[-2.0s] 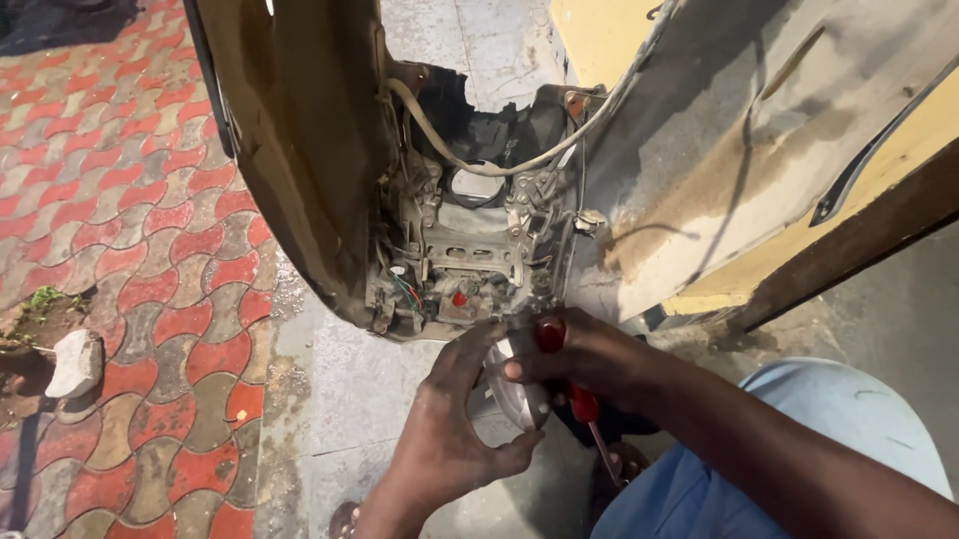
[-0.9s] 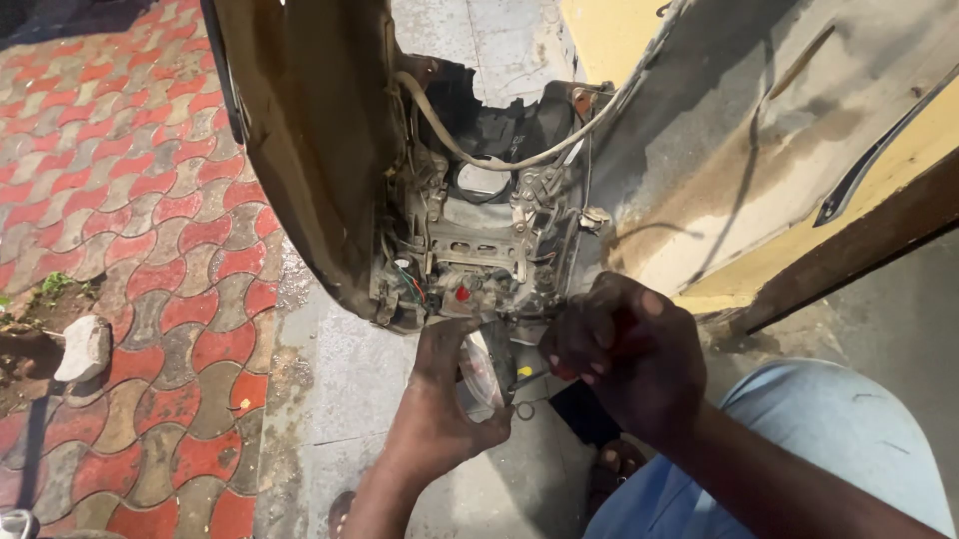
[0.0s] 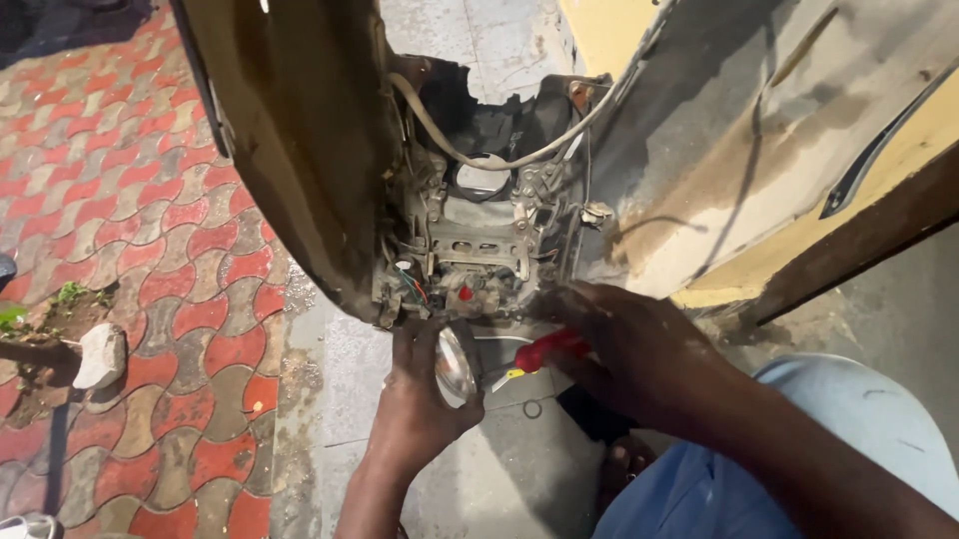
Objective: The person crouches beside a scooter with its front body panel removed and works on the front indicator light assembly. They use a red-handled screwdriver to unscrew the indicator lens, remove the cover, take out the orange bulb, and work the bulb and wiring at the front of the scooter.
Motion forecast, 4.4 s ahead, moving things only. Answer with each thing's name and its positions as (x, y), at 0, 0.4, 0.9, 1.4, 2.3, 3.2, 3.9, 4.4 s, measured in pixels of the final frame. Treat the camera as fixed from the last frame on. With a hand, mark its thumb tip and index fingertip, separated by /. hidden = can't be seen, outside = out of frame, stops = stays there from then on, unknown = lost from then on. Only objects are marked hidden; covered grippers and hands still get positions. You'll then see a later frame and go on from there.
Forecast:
indicator light with black housing and clear lens: (457, 364) (455, 364) (452, 349) (466, 429) (478, 381) (504, 393) (391, 363) (423, 447)
red-handled screwdriver: (542, 353) (543, 343) (546, 314) (580, 320) (548, 379) (572, 348) (568, 350) (544, 385)
reversible metal screwdriver shaft: (499, 382) (497, 370) (495, 344) (537, 327) (519, 385) hidden (524, 375) (521, 397)
left hand: (476, 400)/(440, 316) (478, 400)/(440, 314) (470, 380)/(437, 305) (480, 434)/(464, 387) (495, 423)/(454, 352) (536, 420)/(485, 352) (391, 394)/(371, 328) (419, 382)/(421, 368)
right hand: (555, 363)/(556, 311) (561, 363)/(554, 318) (555, 295)/(562, 299) (601, 289)/(608, 307) (551, 367)/(566, 364) (478, 338)/(483, 360) (551, 377)/(547, 364) (558, 385)/(561, 372)

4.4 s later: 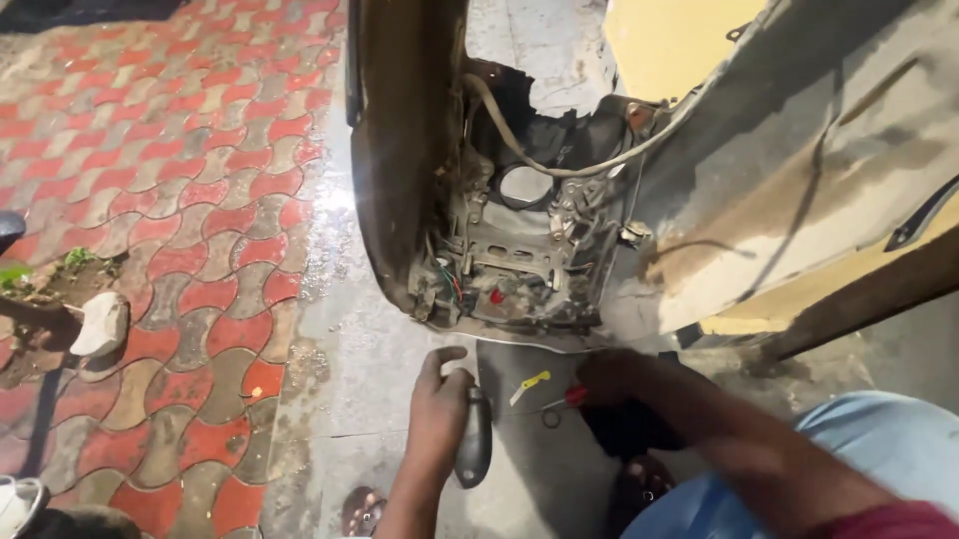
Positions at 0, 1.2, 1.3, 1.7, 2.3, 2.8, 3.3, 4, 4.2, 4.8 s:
indicator light with black housing and clear lens: (474, 439) (504, 439) (496, 430) (506, 421) (490, 407) (486, 392) (491, 350) (455, 349) (451, 345) (459, 359)
red-handled screwdriver: (575, 395) (574, 380) (561, 384) (541, 356) (551, 359) (541, 348) (543, 345) (536, 386) (538, 392) (542, 402)
reversible metal screwdriver shaft: (551, 406) (491, 363) (481, 355) (475, 349) (488, 343) (498, 326) (511, 318) (490, 364) (499, 373) (511, 387)
left hand: (474, 373)/(473, 361) (478, 350)/(483, 350) (475, 345)/(482, 345) (475, 339)/(486, 341) (460, 324)/(491, 329) (444, 340)/(488, 347) (487, 338)/(490, 335) (420, 328)/(433, 326) (447, 324)/(444, 325) (466, 337)/(465, 337)
right hand: (590, 397)/(592, 384) (592, 392)/(569, 373) (588, 397)/(564, 382) (552, 371)/(544, 346) (553, 375)/(543, 352) (543, 359)/(537, 342) (541, 358)/(541, 349) (538, 398)/(526, 394) (536, 391)/(523, 393) (542, 407)/(526, 406)

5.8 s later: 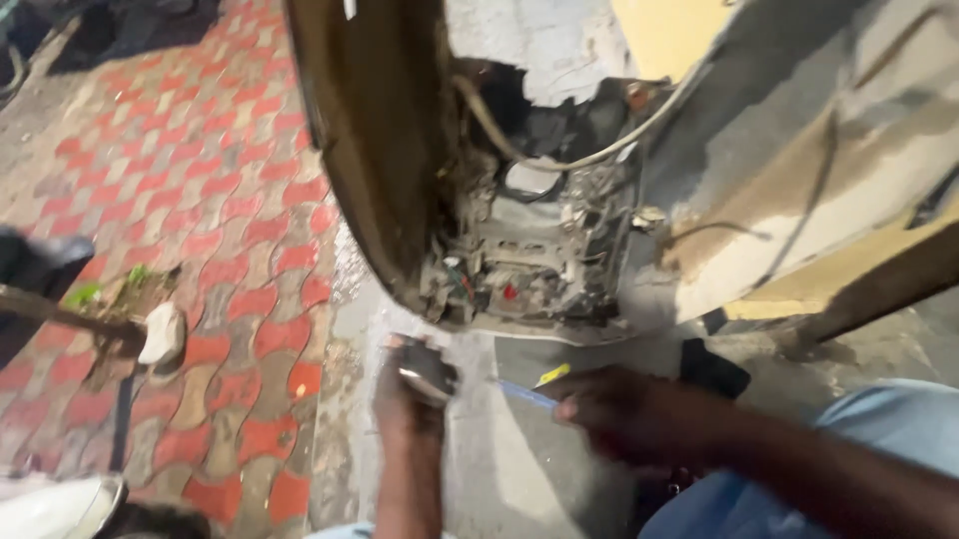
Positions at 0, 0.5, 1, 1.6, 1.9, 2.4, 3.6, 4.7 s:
indicator light with black housing and clear lens: (426, 371) (382, 400) (399, 392) (402, 387) (398, 382) (393, 380) (456, 329) (454, 341)
red-handled screwdriver: (569, 409) (511, 464) (492, 481) (489, 451) (498, 468) (496, 474) (526, 402) (553, 435)
reversible metal screwdriver shaft: (523, 392) (459, 437) (444, 431) (444, 413) (445, 421) (442, 428) (501, 368) (501, 385)
left hand: (409, 345)/(427, 340) (338, 378)/(372, 372) (355, 377)/(386, 373) (361, 373)/(389, 369) (353, 361)/(386, 360) (349, 360)/(384, 357) (417, 307)/(440, 320) (421, 310)/(427, 328)
right hand: (567, 411)/(549, 407) (507, 483)/(475, 430) (490, 499)/(465, 438) (497, 490)/(468, 428) (497, 483)/(472, 438) (493, 493)/(466, 439) (519, 405)/(512, 379) (527, 410)/(504, 394)

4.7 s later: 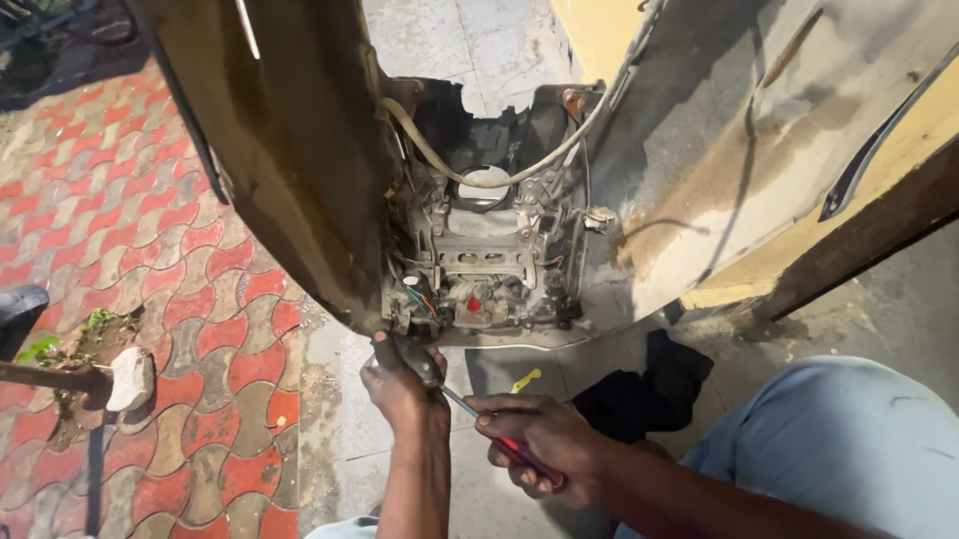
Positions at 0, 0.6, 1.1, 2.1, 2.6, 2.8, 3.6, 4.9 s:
indicator light with black housing and clear lens: (412, 361) (396, 372) (402, 372) (401, 367) (401, 369) (408, 369) (400, 365) (405, 386)
red-handled screwdriver: (512, 446) (504, 451) (486, 440) (510, 457) (486, 429) (485, 427) (516, 442) (551, 346)
reversible metal screwdriver shaft: (458, 401) (448, 411) (452, 417) (453, 410) (450, 393) (457, 398) (460, 396) (489, 323)
left hand: (375, 333)/(385, 350) (365, 337)/(374, 350) (370, 340)/(377, 354) (366, 335)/(388, 332) (368, 345)/(391, 349) (376, 338)/(383, 359) (389, 324)/(379, 338) (389, 346)/(415, 334)
right hand: (484, 424)/(464, 409) (482, 433)/(456, 418) (472, 449)/(457, 426) (479, 436)/(458, 422) (471, 436)/(478, 437) (469, 431)/(474, 445) (488, 415)/(467, 404) (556, 366)/(548, 326)

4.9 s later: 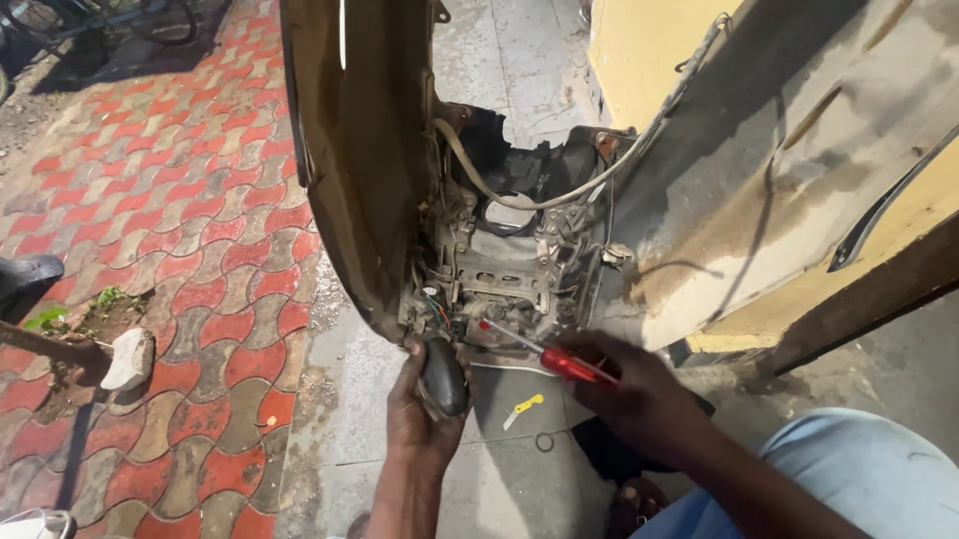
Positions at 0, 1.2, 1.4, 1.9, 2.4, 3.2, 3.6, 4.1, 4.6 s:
indicator light with black housing and clear lens: (442, 376) (483, 446) (488, 454) (525, 433) (506, 428) stops
red-handled screwdriver: (569, 364) (509, 407) (520, 420) (578, 354) (612, 367) (545, 413) (516, 312) (480, 394) (518, 405)
reversible metal screwdriver shaft: (512, 335) (476, 385) (486, 400) hidden hidden (523, 441) (424, 397) (410, 375) (440, 353)
left hand: (413, 346)/(437, 340) (469, 374)/(486, 379) (474, 384)/(491, 392) (541, 432)/(530, 434) (533, 388)/(537, 358) (522, 454)/(524, 451) (442, 397)/(451, 390) (419, 368)/(421, 361) (452, 357)/(466, 352)
right hand: (573, 383)/(568, 345) (512, 430)/(521, 420) (519, 450)/(538, 445) (578, 368)/(595, 362) (613, 382)/(619, 361) (557, 372)/(549, 369) (523, 323)/(511, 296) (488, 402)/(476, 392) (489, 391)/(484, 375)

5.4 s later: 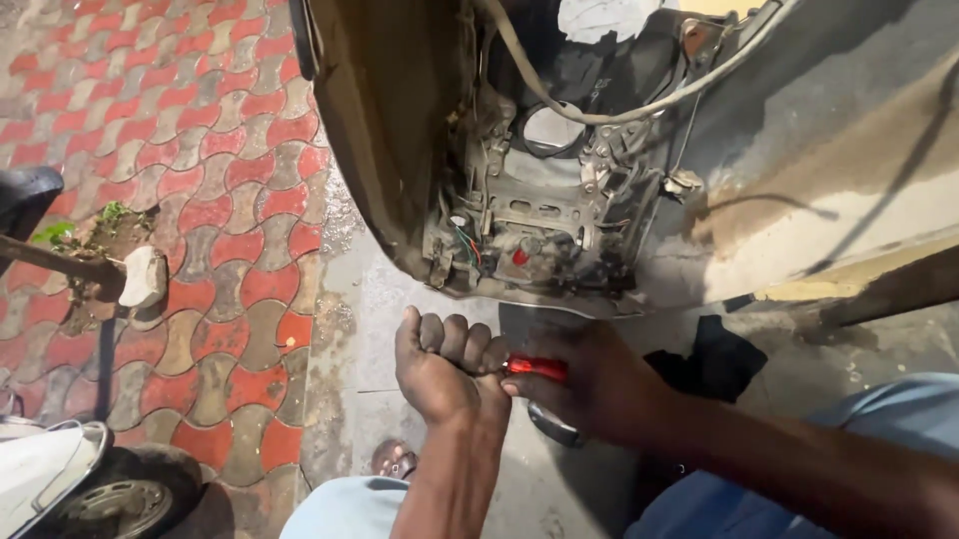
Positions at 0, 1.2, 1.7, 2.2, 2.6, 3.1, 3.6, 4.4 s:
indicator light with black housing and clear lens: (554, 425) (507, 334) (423, 322) (432, 323) (445, 335) (454, 320) (464, 321) (472, 304)
red-handled screwdriver: (535, 368) (637, 250) (565, 341) (546, 356) (545, 359) (566, 338) (584, 327) (588, 309)
reversible metal screwdriver shaft: hidden (560, 234) (481, 342) (487, 348) (496, 355) (514, 340) (526, 338) (509, 324)
left hand: (394, 308)/(416, 353) (519, 331)/(516, 325) (360, 304)/(413, 289) (385, 289)/(430, 282) (413, 298)/(431, 291) (410, 288)/(449, 283) (418, 288)/(454, 284) (416, 268)/(437, 255)
right hand: (513, 394)/(520, 370) (649, 279)/(618, 238) (580, 362)/(566, 335) (565, 381)/(561, 358) (558, 358)/(552, 355) (593, 334)/(596, 312) (594, 355)/(601, 286) (594, 318)/(594, 300)

